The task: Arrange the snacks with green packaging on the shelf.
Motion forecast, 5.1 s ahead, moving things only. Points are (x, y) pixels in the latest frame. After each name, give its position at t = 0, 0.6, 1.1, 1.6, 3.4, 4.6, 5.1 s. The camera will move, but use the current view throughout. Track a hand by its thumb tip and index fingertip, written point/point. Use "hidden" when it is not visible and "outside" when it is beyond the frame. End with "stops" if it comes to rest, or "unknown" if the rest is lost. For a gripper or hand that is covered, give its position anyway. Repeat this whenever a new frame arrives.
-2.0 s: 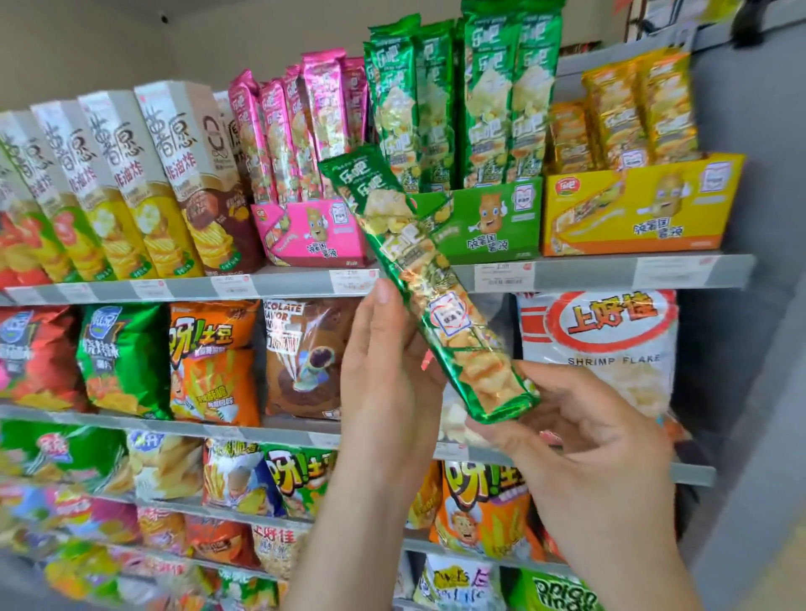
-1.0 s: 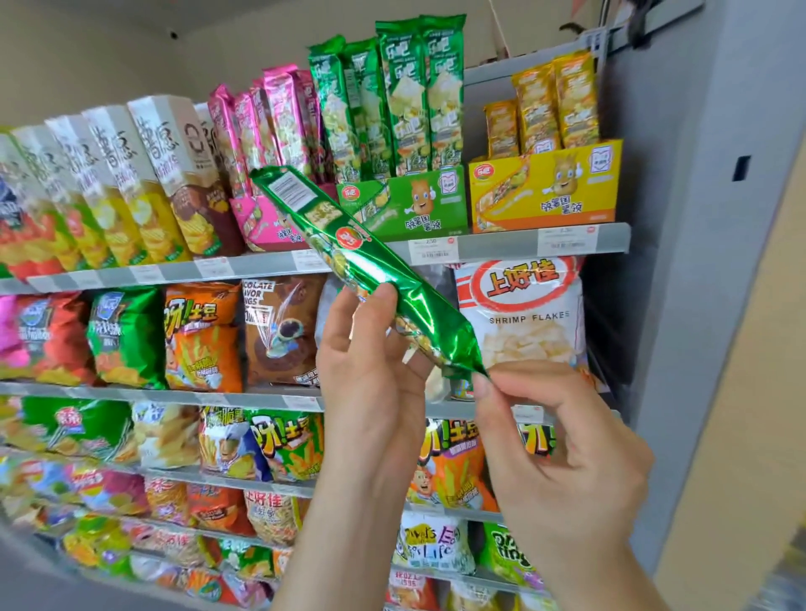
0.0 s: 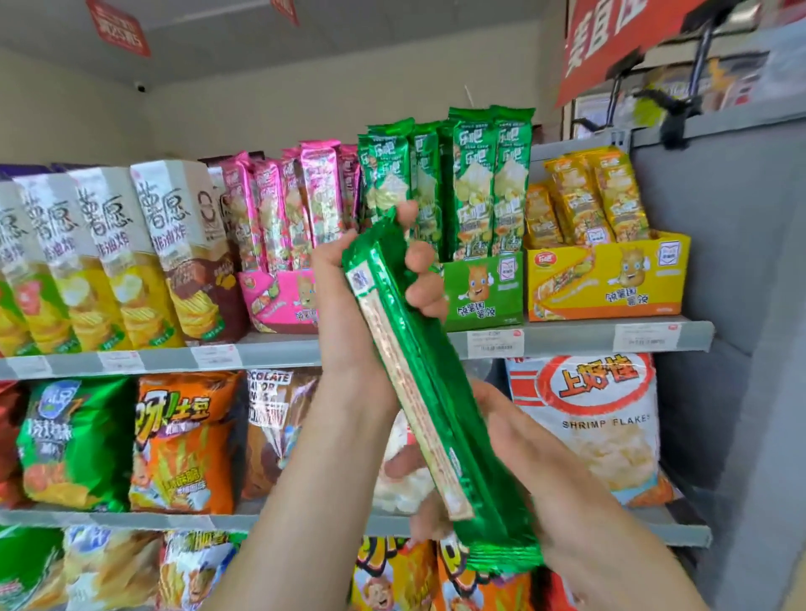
long green snack packet: (438, 397) (436, 237) (425, 53) (435, 208) hidden hidden hidden
long green snack packet: hidden hidden hidden hidden (227, 206) (279, 298) (286, 324)
left hand: (372, 231)/(425, 212) (429, 121)/(435, 85) (411, 160)/(413, 129) (389, 154)/(417, 127) (58, 161)/(87, 181) (241, 249)/(252, 238) (278, 269)/(283, 258)
right hand: (469, 434)/(416, 400) (404, 199)/(456, 87) (397, 1)/outside (402, 162)/(427, 135) (312, 240)/(327, 155) (332, 362)/(317, 330) (300, 382)/(330, 363)

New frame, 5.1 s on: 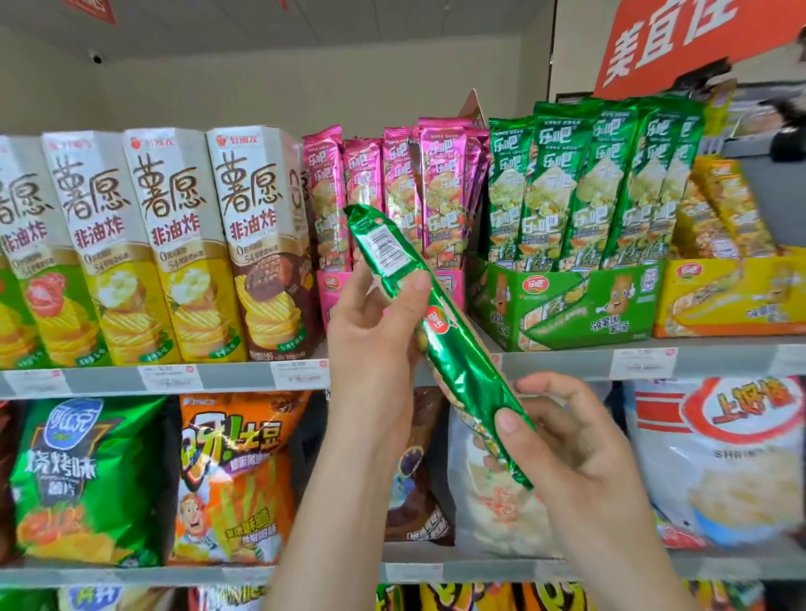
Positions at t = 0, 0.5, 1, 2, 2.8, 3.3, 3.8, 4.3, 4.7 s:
long green snack packet: (441, 340) (454, 325) (451, 309) (514, 281) (635, 55) outside outside (575, 108) hidden
left hand: (435, 271)/(406, 257) (496, 344)/(478, 322) (490, 333)/(468, 309) (550, 323)/(543, 309) (688, 120)/(642, 49) (579, 124)/(539, 161) (587, 146)/(555, 131) (572, 127)/(535, 132) (580, 130)/(551, 133)
right hand: (489, 418)/(512, 392) (519, 417)/(543, 383) (558, 437)/(551, 397) (569, 440)/(566, 365) unknown

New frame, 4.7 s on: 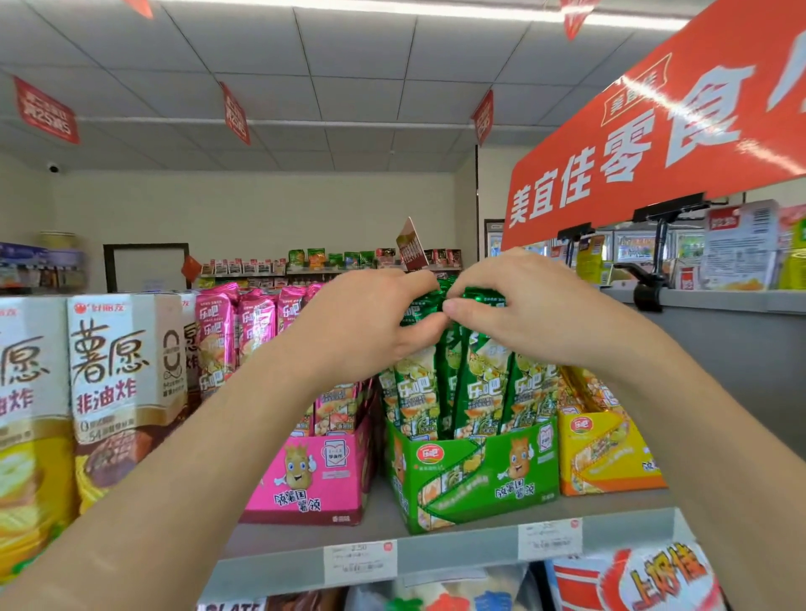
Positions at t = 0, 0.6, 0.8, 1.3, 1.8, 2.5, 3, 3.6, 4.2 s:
long green snack packet: hidden hidden hidden hidden hidden (408, 373) (406, 373) (386, 281) (381, 468)
left hand: (452, 305)/(435, 298) (468, 299)/(449, 288) (472, 314)/(473, 274) (539, 321)/(504, 295) (470, 352)/(482, 295) (450, 310)/(461, 270) (462, 324)/(472, 279) (366, 177)/(317, 114) (293, 308)/(319, 314)
right hand: (439, 297)/(439, 304) (464, 304)/(475, 295) (467, 305)/(454, 267) (541, 270)/(500, 276) (472, 318)/(480, 290) (499, 324)/(494, 285) (478, 299)/(465, 280) (553, 274)/(541, 238) (443, 525)/(402, 468)

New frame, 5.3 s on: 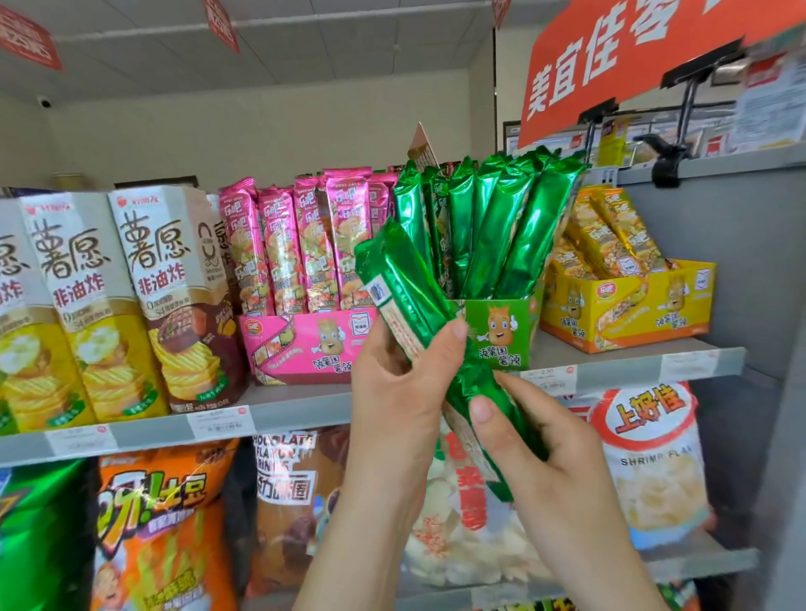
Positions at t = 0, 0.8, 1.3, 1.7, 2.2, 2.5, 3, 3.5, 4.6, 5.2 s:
long green snack packet: (447, 359) (535, 475) (546, 470) (545, 453) (549, 436) (515, 441) (479, 398) (471, 371) (448, 127) (454, 244)
left hand: (473, 332)/(460, 316) (461, 350)/(465, 353) (428, 316)/(439, 312) (449, 309)/(445, 312) (456, 327)/(470, 321) (407, 313)/(443, 302) (379, 299)/(398, 300) (400, 294)/(398, 269) (475, 12)/outside (473, 209)/(457, 148)
right hand: (474, 411)/(460, 372) (590, 554)/(548, 488) (660, 535)/(554, 489) (626, 545)/(581, 466) (603, 521)/(574, 442) (591, 532)/(530, 491) (586, 500)/(601, 447) (550, 464)/(584, 406) (464, 132)/(467, 113) (462, 193)/(453, 145)

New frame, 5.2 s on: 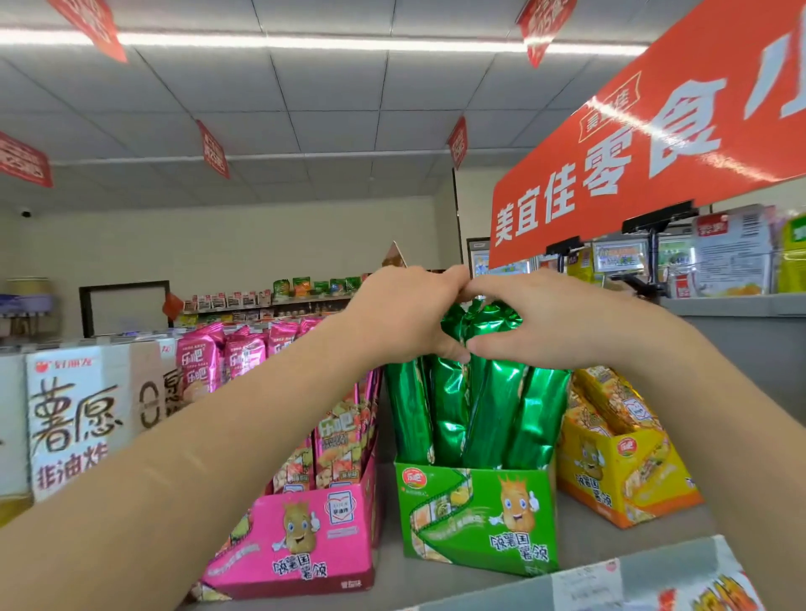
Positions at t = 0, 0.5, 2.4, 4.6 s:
long green snack packet: (409, 403) (410, 404) outside outside
left hand: (468, 352)/(447, 290) (427, 373)/(416, 319) (432, 558)/(414, 521) outside
right hand: (459, 342)/(444, 289) (454, 334)/(456, 314) outside outside

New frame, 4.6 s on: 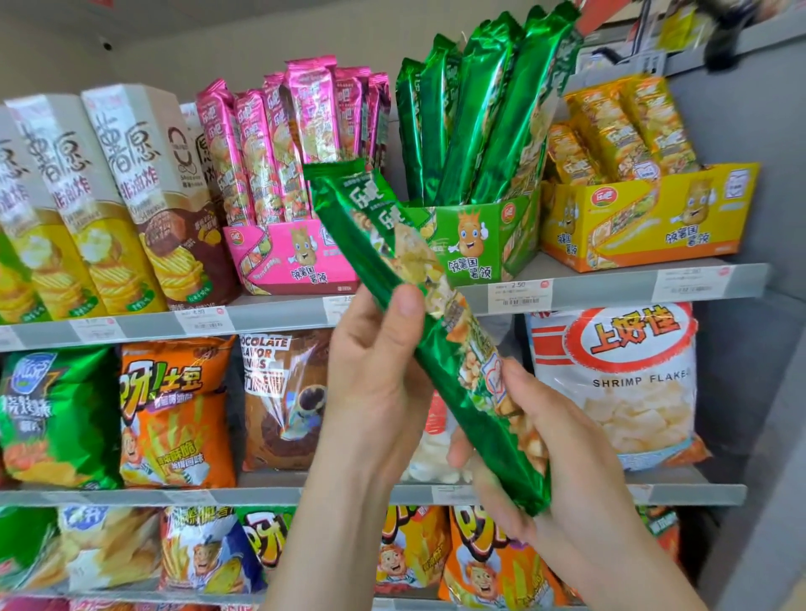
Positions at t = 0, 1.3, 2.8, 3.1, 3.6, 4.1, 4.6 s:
long green snack packet: (435, 328) (400, 296) (338, 47) (380, 88) (402, 147) (406, 174) hidden
long green snack packet: (525, 116) (525, 116) (525, 116) (525, 116) (525, 116) (525, 116) (510, 126)
green cardboard display box: (472, 239) (472, 239) (422, 235) (419, 234) (418, 235) (429, 239) (447, 222)
left hand: (425, 286)/(431, 281) (442, 299)/(453, 289) (353, 9)/outside (400, 50)/outside (426, 103)/(440, 30) (410, 100)/(435, 1) (472, 169)/(444, 122)
right hand: (500, 358)/(443, 383) (481, 408)/(504, 362) (461, 216)/(464, 181) (460, 226)/(462, 207) (464, 236)/(463, 217) (482, 260)/(460, 216) (470, 116)/(552, 51)

